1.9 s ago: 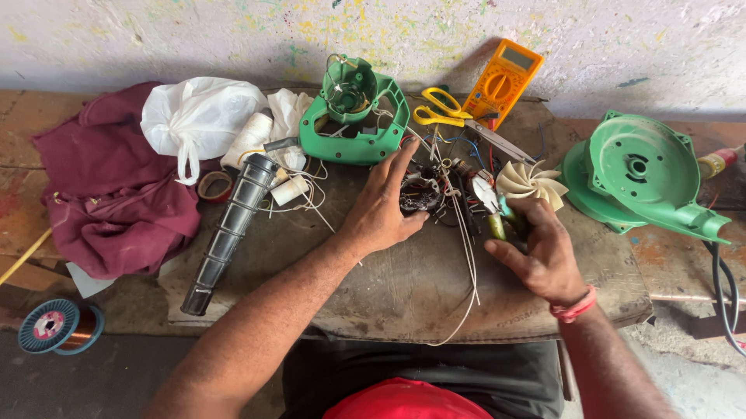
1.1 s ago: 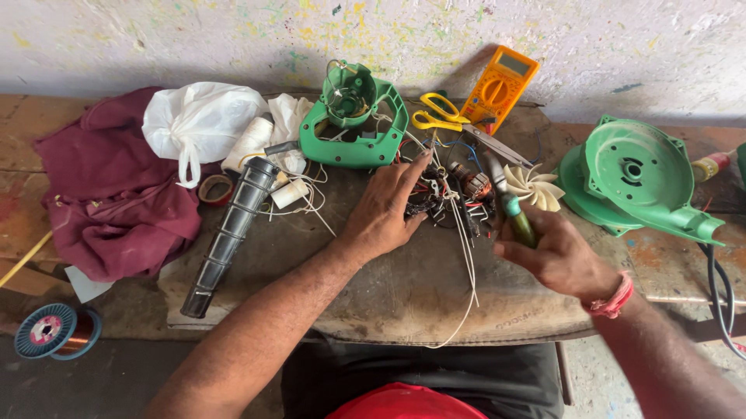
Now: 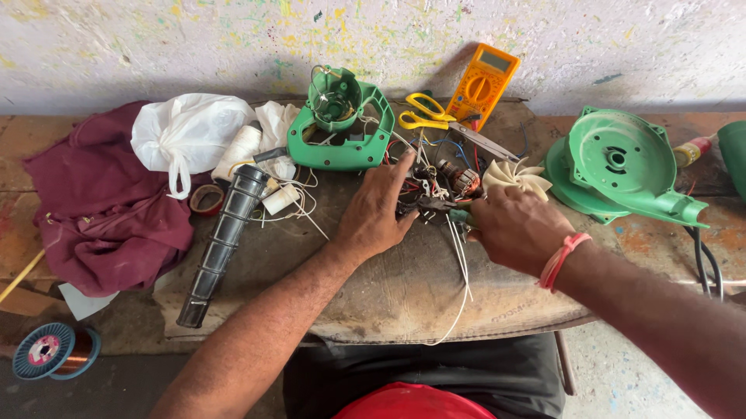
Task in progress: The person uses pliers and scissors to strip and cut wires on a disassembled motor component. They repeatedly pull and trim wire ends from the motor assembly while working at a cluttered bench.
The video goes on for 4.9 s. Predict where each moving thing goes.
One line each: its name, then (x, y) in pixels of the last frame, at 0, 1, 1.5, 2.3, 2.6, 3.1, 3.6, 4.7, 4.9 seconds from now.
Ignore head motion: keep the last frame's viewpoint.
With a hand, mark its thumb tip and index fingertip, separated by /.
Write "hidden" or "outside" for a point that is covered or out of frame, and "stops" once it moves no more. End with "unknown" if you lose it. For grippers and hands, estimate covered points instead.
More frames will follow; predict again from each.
green-handled pliers: (460, 211) (471, 188) (461, 180) (438, 173) (437, 175) (444, 182) (451, 188) (476, 204) (473, 199)
left hand: (417, 215)/(408, 151) (418, 215)/(408, 154) (418, 216)/(411, 156) (417, 216)/(414, 160) (418, 216)/(415, 159) (418, 215)/(414, 157) (417, 213)/(415, 160) (415, 206)/(399, 165) (416, 205)/(400, 162)
right hand: (470, 234)/(483, 216) (508, 199)/(486, 170) (478, 196)/(477, 172) (454, 179)/(447, 155) (461, 181)/(458, 162) (440, 174)/(420, 144) (462, 191)/(467, 160) (489, 234)/(495, 217) (506, 219)/(491, 198)

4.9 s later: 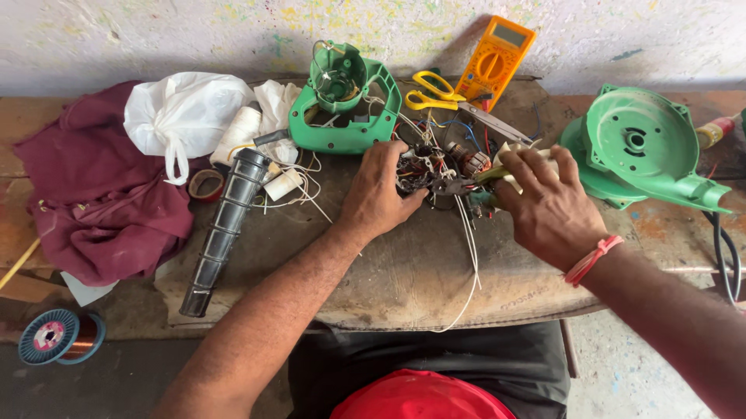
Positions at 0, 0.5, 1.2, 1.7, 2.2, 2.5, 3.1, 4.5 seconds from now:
green-handled pliers: (481, 185) (474, 175) (461, 173) (454, 175) (464, 172) (473, 178) (471, 194) (465, 170)
right hand: (516, 206)/(501, 184) (501, 201)/(497, 167) (485, 183)/(485, 147) (471, 172)/(469, 154) (492, 169)/(479, 144) (494, 187)/(482, 158) (480, 220)/(499, 199) (498, 176)/(502, 152)

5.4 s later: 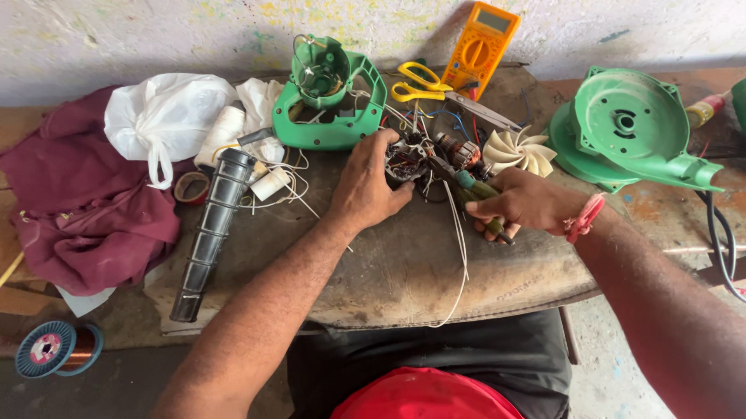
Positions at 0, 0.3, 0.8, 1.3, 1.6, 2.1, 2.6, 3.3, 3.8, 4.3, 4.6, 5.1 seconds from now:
green-handled pliers: (471, 189) (462, 188) (451, 183) (449, 181) (447, 184) (447, 192) (443, 186) (440, 186) (439, 178) (480, 173) (458, 173) (455, 156)
motor stator with wires: (406, 159) (401, 151) (396, 141) (395, 142) (394, 147) (392, 153) (393, 154) (405, 154) stops
left hand: (408, 184)/(393, 136) (403, 181)/(383, 117) (398, 173)/(383, 123) (394, 173)/(381, 123) (396, 176)/(382, 124) (400, 176)/(374, 119) (395, 177)/(379, 120) (403, 185)/(394, 136) (406, 180)/(390, 130) (404, 178)/(392, 129) (406, 179)/(390, 126) (408, 177)/(388, 124)
right hand: (468, 208)/(478, 224) (463, 221)/(490, 226) (447, 210)/(453, 173) (447, 207)/(453, 174) (448, 211)/(451, 179) (453, 215)/(453, 196) (462, 218)/(451, 187) (463, 219)/(454, 190) (464, 198)/(458, 179) (478, 202)/(484, 172) (485, 195)/(473, 165) (485, 173)/(485, 139)

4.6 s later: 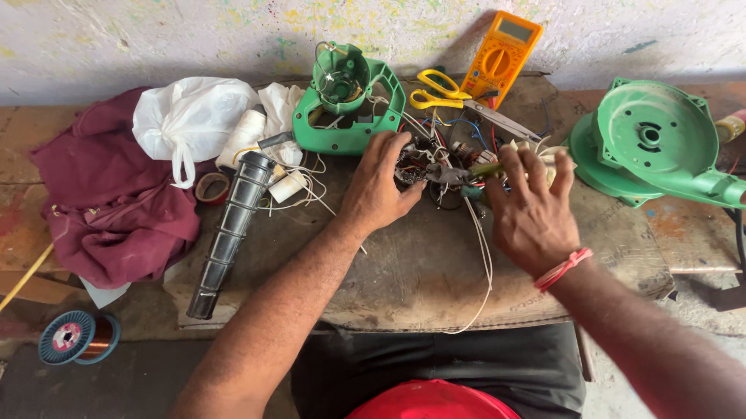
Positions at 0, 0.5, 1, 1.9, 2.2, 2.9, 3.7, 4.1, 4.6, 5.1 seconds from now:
green-handled pliers: (474, 180) (472, 163) (463, 165) (459, 164) (458, 160) (473, 150) (491, 172) (480, 164) (470, 175) (469, 177)
right hand: (501, 203)/(490, 172) (502, 181)/(503, 147) (492, 181)/(486, 141) (479, 171)/(484, 140) (476, 148)/(458, 122) (485, 143)/(491, 116) (495, 193)/(519, 185) (514, 182)/(496, 153) (498, 196)/(493, 178) (497, 196)/(493, 174)

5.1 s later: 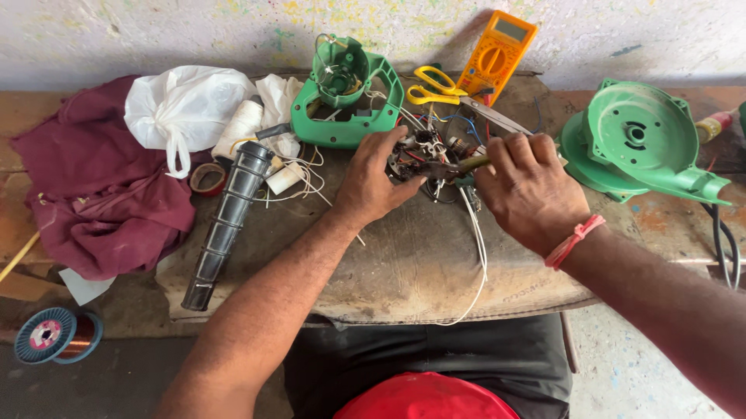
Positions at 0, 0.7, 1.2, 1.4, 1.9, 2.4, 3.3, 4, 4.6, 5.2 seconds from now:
green-handled pliers: (466, 171) (460, 173) (484, 134) (471, 153) (465, 157) (467, 161) (462, 168) (478, 199) (480, 193) (481, 188)
right hand: (493, 190)/(490, 169) (472, 202)/(479, 186) (516, 150)/(502, 132) (502, 169)/(497, 147) (489, 167)/(490, 135) (491, 170)/(496, 147) (481, 175)/(495, 161) (487, 209)/(483, 220) (517, 200)/(489, 200) (529, 192)/(485, 185)

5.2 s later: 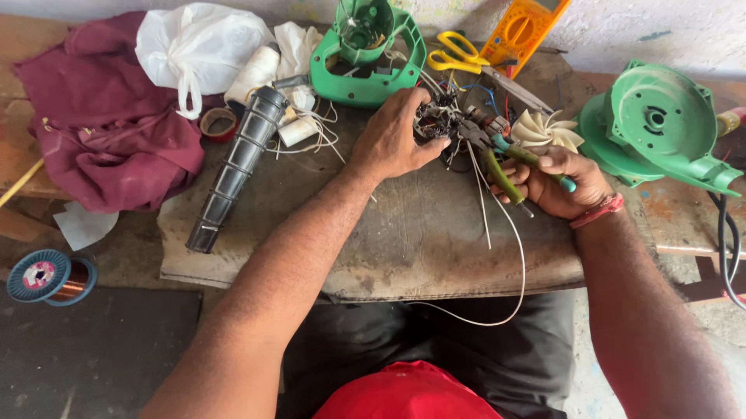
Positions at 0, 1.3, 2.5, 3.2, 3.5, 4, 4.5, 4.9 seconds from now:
green-handled pliers: (499, 157) (508, 157) (504, 147) (522, 99) (523, 88) stops
left hand: (444, 141)/(424, 101) (431, 124)/(427, 97) (436, 117)/(418, 75) (434, 119)/(416, 87) (423, 121)/(412, 92) (425, 122)/(407, 93) (411, 120)/(414, 96) (425, 122)/(419, 81)
right hand: (548, 163)/(502, 156) (556, 168)/(502, 154) (544, 173)/(508, 158) (525, 122)/(533, 98) (443, 148)/(448, 77) (429, 145)/(422, 85) (427, 150)/(425, 90) (432, 161)/(426, 79)

